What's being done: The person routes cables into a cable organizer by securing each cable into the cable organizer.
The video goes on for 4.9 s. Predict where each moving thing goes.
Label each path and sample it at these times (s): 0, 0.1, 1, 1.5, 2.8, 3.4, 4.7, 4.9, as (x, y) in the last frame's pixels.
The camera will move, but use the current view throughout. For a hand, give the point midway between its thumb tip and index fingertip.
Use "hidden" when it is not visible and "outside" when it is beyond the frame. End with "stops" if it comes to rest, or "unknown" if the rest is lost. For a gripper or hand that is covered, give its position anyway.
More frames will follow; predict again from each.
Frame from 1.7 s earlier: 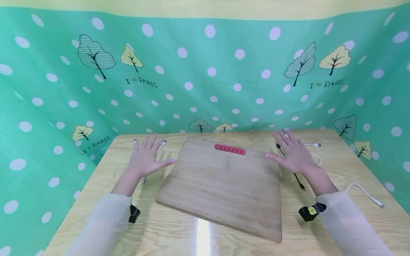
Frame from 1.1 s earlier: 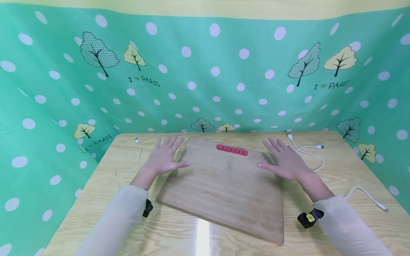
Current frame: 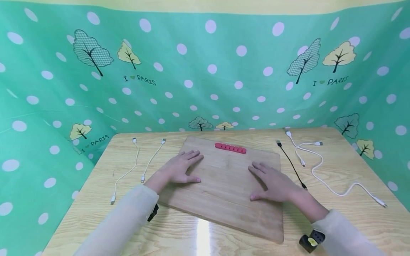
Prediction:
wooden board with red cable organizer: (226, 183) (226, 183) (226, 183) (226, 182) (225, 175) stops

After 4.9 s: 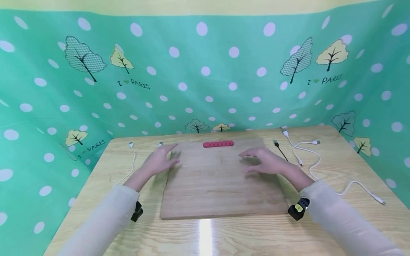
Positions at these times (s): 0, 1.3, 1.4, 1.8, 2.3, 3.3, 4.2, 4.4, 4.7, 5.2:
short white USB cable: (150, 161) (149, 162) (149, 162) (149, 162) (149, 162) (149, 165) (155, 166) (156, 164) (157, 163) (160, 161)
left hand: (175, 152) (155, 147) (155, 147) (154, 149) (154, 150) (155, 147) (159, 148) (161, 148) (163, 147) (165, 144)
right hand: (241, 164) (212, 175) (210, 175) (203, 175) (195, 176) (184, 173) (172, 175) (168, 176) (161, 175) (158, 175)

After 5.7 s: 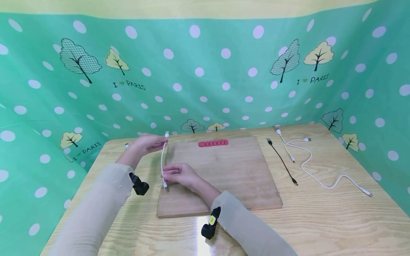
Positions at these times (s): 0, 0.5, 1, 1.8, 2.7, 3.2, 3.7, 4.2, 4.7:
short white USB cable: (162, 159) (170, 156) (179, 155) (196, 153) (204, 154) stops
left hand: (165, 140) (169, 135) (172, 134) (190, 134) (197, 135) (201, 135) (202, 135) stops
right hand: (159, 174) (166, 172) (177, 173) (195, 171) (204, 169) stops

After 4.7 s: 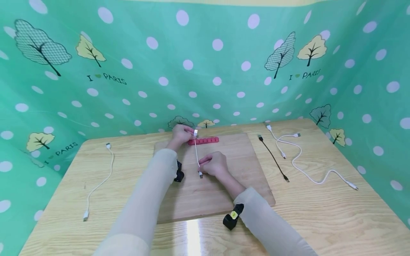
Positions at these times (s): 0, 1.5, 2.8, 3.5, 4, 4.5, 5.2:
longer wavy white USB cable: (104, 180) (104, 180) (104, 180) (104, 180) (104, 186) (107, 182) (115, 187)
left hand: (192, 135) (186, 137) (143, 143) (115, 144) (104, 147) (105, 153) (116, 150)
right hand: (196, 168) (194, 174) (194, 170) (182, 171) (173, 172) (168, 173) (159, 172)

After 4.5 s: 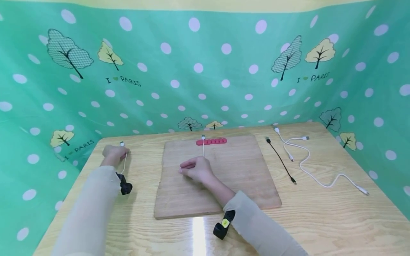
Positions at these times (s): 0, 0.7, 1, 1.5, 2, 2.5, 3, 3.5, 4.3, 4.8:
longer wavy white USB cable: (122, 171) (131, 174) (136, 178) (144, 180) (151, 182) (157, 182) (168, 172) (186, 169) (207, 163) (212, 164)
left hand: (119, 150) (128, 148) (134, 150) (142, 150) (148, 147) (150, 130) (161, 123) (180, 126) (198, 125) (203, 131)
right hand: (177, 170) (168, 169) (164, 170) (157, 173) (149, 175) (149, 170) (163, 180) (184, 186) (207, 183) (212, 186)

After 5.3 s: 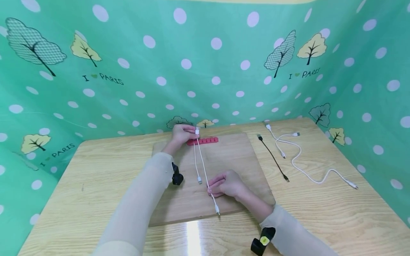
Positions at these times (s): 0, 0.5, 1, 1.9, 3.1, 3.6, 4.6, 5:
left hand: (195, 132) (197, 134) (196, 134) (197, 133) (194, 146) (196, 153) (202, 160) (209, 162)
right hand: (206, 190) (207, 190) (207, 191) (209, 194) (207, 198) (210, 193) (241, 161) (252, 151)

